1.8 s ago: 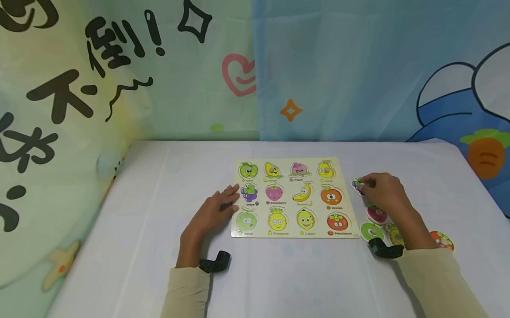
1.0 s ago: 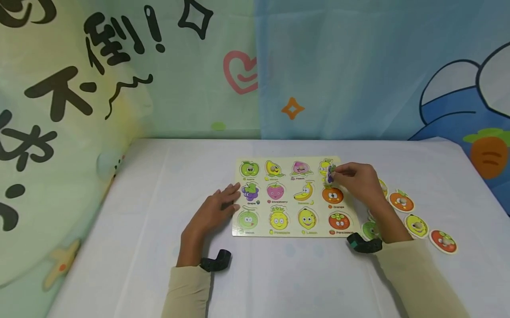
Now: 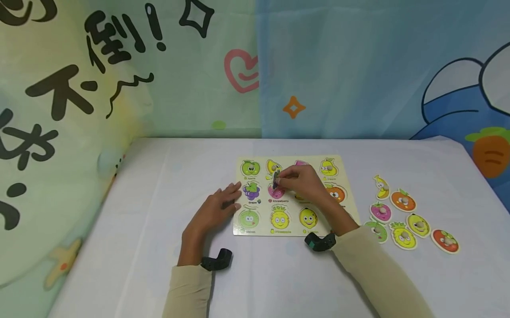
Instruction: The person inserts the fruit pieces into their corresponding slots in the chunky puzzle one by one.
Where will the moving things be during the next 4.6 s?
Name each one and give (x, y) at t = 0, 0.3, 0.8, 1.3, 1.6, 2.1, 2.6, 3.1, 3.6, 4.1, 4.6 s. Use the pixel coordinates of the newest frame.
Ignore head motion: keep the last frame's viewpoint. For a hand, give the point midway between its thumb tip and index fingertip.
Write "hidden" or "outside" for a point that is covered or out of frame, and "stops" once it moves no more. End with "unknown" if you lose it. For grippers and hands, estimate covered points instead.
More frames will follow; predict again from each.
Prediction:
purple grape puzzle piece: (276, 180) (265, 185) (253, 190) stops
right hand: (287, 180) (276, 183) (265, 187) (261, 187) (260, 188) (260, 186) (273, 178) (296, 174) (322, 181) (356, 186) (389, 199)

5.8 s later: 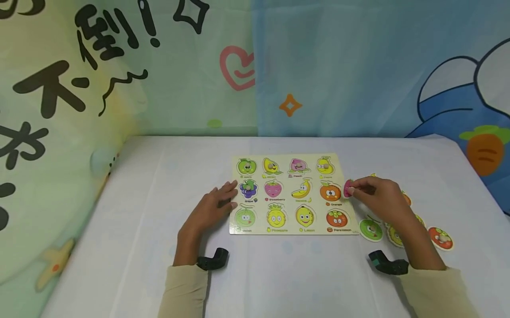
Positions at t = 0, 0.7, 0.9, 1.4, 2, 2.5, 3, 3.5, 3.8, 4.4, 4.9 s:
pink strawberry puzzle piece: (348, 189) (299, 185) (289, 185) (277, 188) stops
right hand: (355, 187) (308, 186) (298, 186) (286, 187) (281, 185) (279, 186) (279, 186) (296, 186) (309, 183) (348, 174) (381, 177)

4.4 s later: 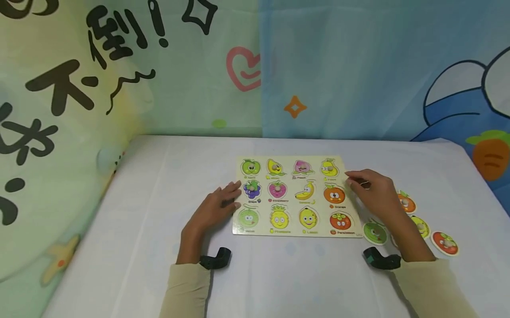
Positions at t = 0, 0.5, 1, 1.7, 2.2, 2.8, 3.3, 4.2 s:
yellow banana puzzle piece: (383, 188) (383, 188) (380, 188) (358, 184) (323, 189) (305, 192) stops
right hand: (353, 176) (386, 180) (387, 188) (364, 183) (332, 187) (315, 190) stops

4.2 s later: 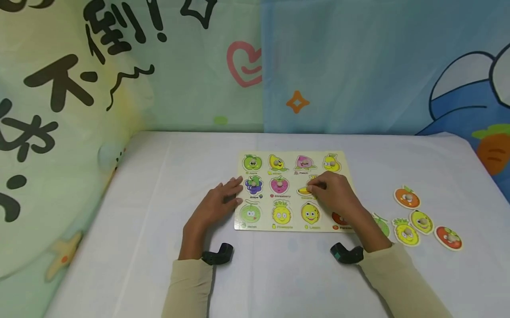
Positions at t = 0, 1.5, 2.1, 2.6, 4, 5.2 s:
orange fruit puzzle piece: (407, 198) (407, 198) (407, 198) (404, 197) (357, 190) (334, 188)
right hand: (316, 186) (375, 181) (412, 189) (411, 194) (365, 185) (341, 188)

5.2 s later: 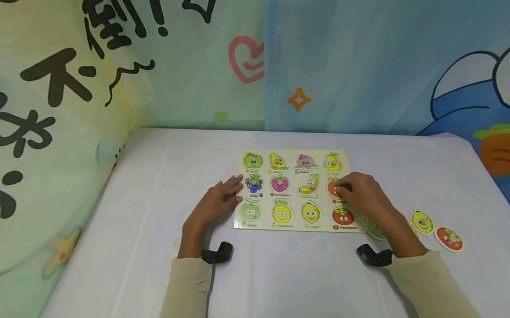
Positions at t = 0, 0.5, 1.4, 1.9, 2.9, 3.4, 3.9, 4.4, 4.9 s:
green melon puzzle piece: (375, 229) (375, 229) (375, 229) (375, 229) (362, 215) (307, 209) (269, 209) (253, 209) (249, 210)
right hand: (342, 187) (342, 187) (374, 184) (390, 207) (369, 212) (316, 206) (279, 207) (263, 207) (259, 207)

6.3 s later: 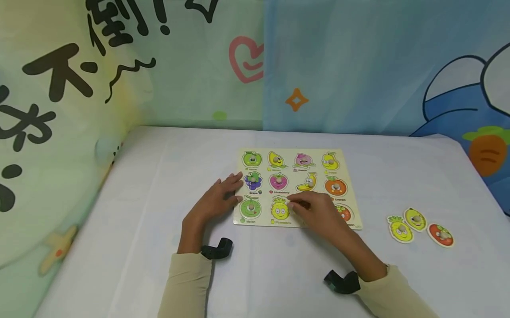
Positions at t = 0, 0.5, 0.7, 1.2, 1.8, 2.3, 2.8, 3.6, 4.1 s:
yellow pineapple puzzle piece: (400, 230) (400, 230) (400, 230) (400, 230) (390, 226) (367, 211) (338, 210) (288, 207) (282, 208)
right hand: (296, 201) (356, 200) (376, 205) (411, 227) (399, 224) (374, 209) (347, 208) (299, 207) (294, 206)

